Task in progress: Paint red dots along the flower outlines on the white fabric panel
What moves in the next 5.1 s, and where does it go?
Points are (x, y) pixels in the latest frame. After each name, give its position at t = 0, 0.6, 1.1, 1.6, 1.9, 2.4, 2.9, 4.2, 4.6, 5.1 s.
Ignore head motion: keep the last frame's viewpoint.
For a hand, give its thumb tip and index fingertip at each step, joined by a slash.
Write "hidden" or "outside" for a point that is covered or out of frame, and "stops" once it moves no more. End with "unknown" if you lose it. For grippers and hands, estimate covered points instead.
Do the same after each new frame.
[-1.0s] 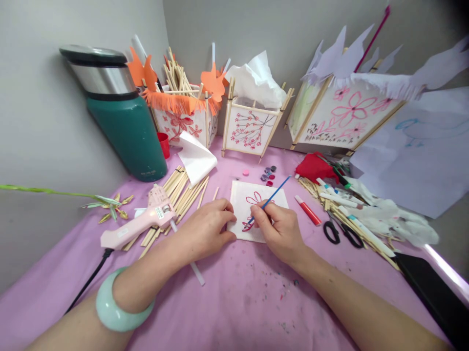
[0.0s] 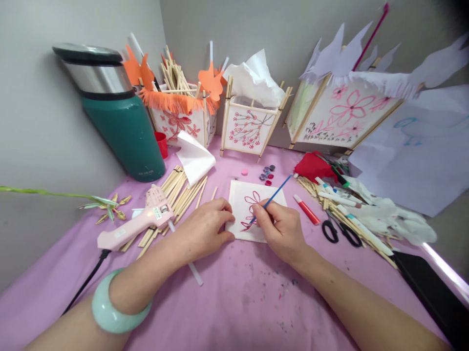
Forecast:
thin blue paintbrush: (269, 201) (264, 204) (266, 203) (263, 203) (264, 203) (266, 202) (272, 198) (276, 194) (278, 192) (284, 189)
right hand: (255, 209)/(257, 223) (252, 210)/(254, 225) (254, 207)/(256, 222) (251, 210)/(254, 226) (251, 209)/(253, 226) (254, 208)/(258, 225) (259, 204)/(262, 220) (262, 201)/(267, 218) (265, 197)/(269, 212) (271, 193)/(271, 203)

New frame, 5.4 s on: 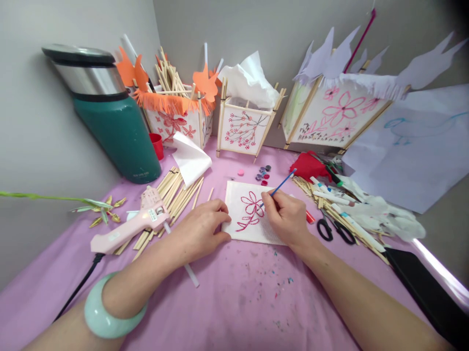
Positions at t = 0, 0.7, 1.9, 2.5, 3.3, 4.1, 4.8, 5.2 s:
thin blue paintbrush: (275, 192) (276, 190) (284, 169) (282, 183) (272, 188) (275, 185) (291, 168) (287, 168)
right hand: (264, 195)/(268, 209) (264, 195)/(268, 209) (275, 171)/(276, 181) (268, 188)/(272, 203) (263, 193)/(272, 210) (265, 191)/(275, 207) (280, 169)/(279, 180) (275, 172)/(275, 181)

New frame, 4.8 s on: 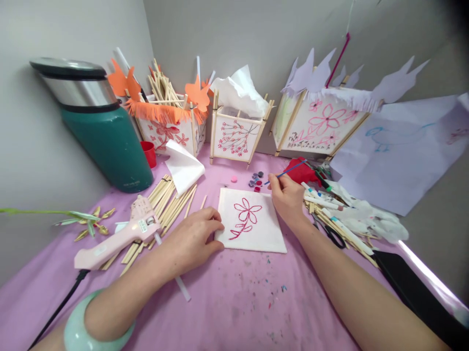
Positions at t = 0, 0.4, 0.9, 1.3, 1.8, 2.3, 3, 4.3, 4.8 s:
thin blue paintbrush: (281, 175) (278, 175) (282, 185) (270, 192) (264, 196) (267, 194) (260, 199) (261, 199) (256, 202)
right hand: (271, 176)/(271, 187) (266, 179)/(267, 188) (271, 186)/(271, 200) (259, 198)/(267, 214) (255, 201)/(265, 218) (258, 198)/(269, 215) (251, 204)/(262, 222) (252, 203)/(259, 220) (247, 207)/(254, 223)

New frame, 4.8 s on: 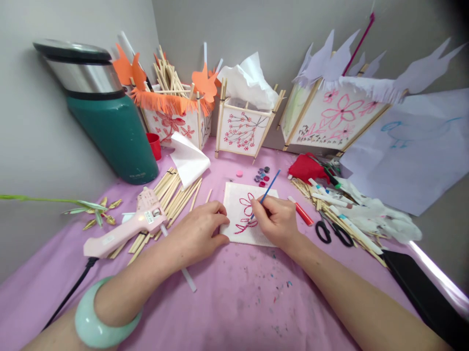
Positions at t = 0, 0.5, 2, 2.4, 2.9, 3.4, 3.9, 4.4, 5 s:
thin blue paintbrush: (264, 197) (255, 201) (310, 195) (312, 195) (314, 192) (310, 195) (311, 195) (311, 199) (319, 199)
right hand: (254, 202)/(260, 218) (245, 207)/(255, 225) (307, 190)/(297, 199) (310, 190)/(300, 198) (308, 189)/(299, 195) (304, 190)/(294, 199) (303, 192)/(294, 201) (303, 193)/(292, 202) (307, 194)/(297, 201)

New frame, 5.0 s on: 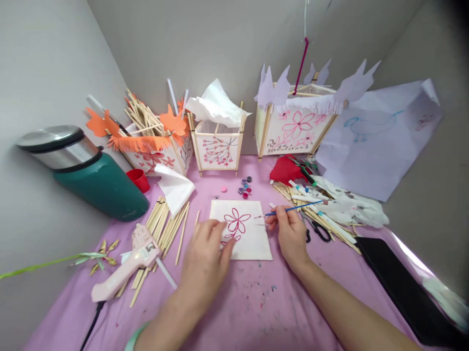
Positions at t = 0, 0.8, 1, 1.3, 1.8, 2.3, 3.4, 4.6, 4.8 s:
thin blue paintbrush: (289, 210) (268, 185) (265, 184) (262, 185) (269, 186) (289, 216) (289, 218) (285, 218) (287, 226)
left hand: (232, 242)/(230, 226) (258, 277)/(263, 259) (258, 276)/(263, 259) (259, 276)/(263, 259) (257, 275)/(262, 261) (265, 276)/(262, 255) (253, 268)/(256, 262) (261, 268)/(260, 253) (260, 267)/(259, 256)
right hand: (278, 207)/(272, 212) (259, 186)/(255, 191) (256, 186)/(253, 191) (254, 187)/(251, 192) (266, 186)/(262, 190) (277, 218)/(272, 223) (276, 221)/(271, 225) (275, 219)/(270, 215) (270, 221)/(272, 215)

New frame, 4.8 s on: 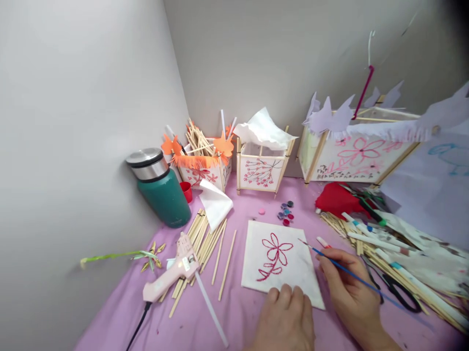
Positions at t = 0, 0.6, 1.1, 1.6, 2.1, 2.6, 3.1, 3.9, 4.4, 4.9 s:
thin blue paintbrush: (348, 272) (353, 261) (363, 269) (351, 263) (339, 260) (336, 258) (334, 258) stops
left hand: (309, 317)/(305, 301) (310, 319)/(305, 298) (313, 326)/(306, 295) (304, 323)/(308, 298) (315, 336)/(316, 309) (311, 333)/(310, 305) stops
right hand: (322, 260)/(323, 253) (325, 257)/(323, 260) (327, 256)/(325, 251) (324, 263)/(321, 267) (316, 263)/(316, 271) (314, 264)/(315, 274) (312, 263)/(313, 271) stops

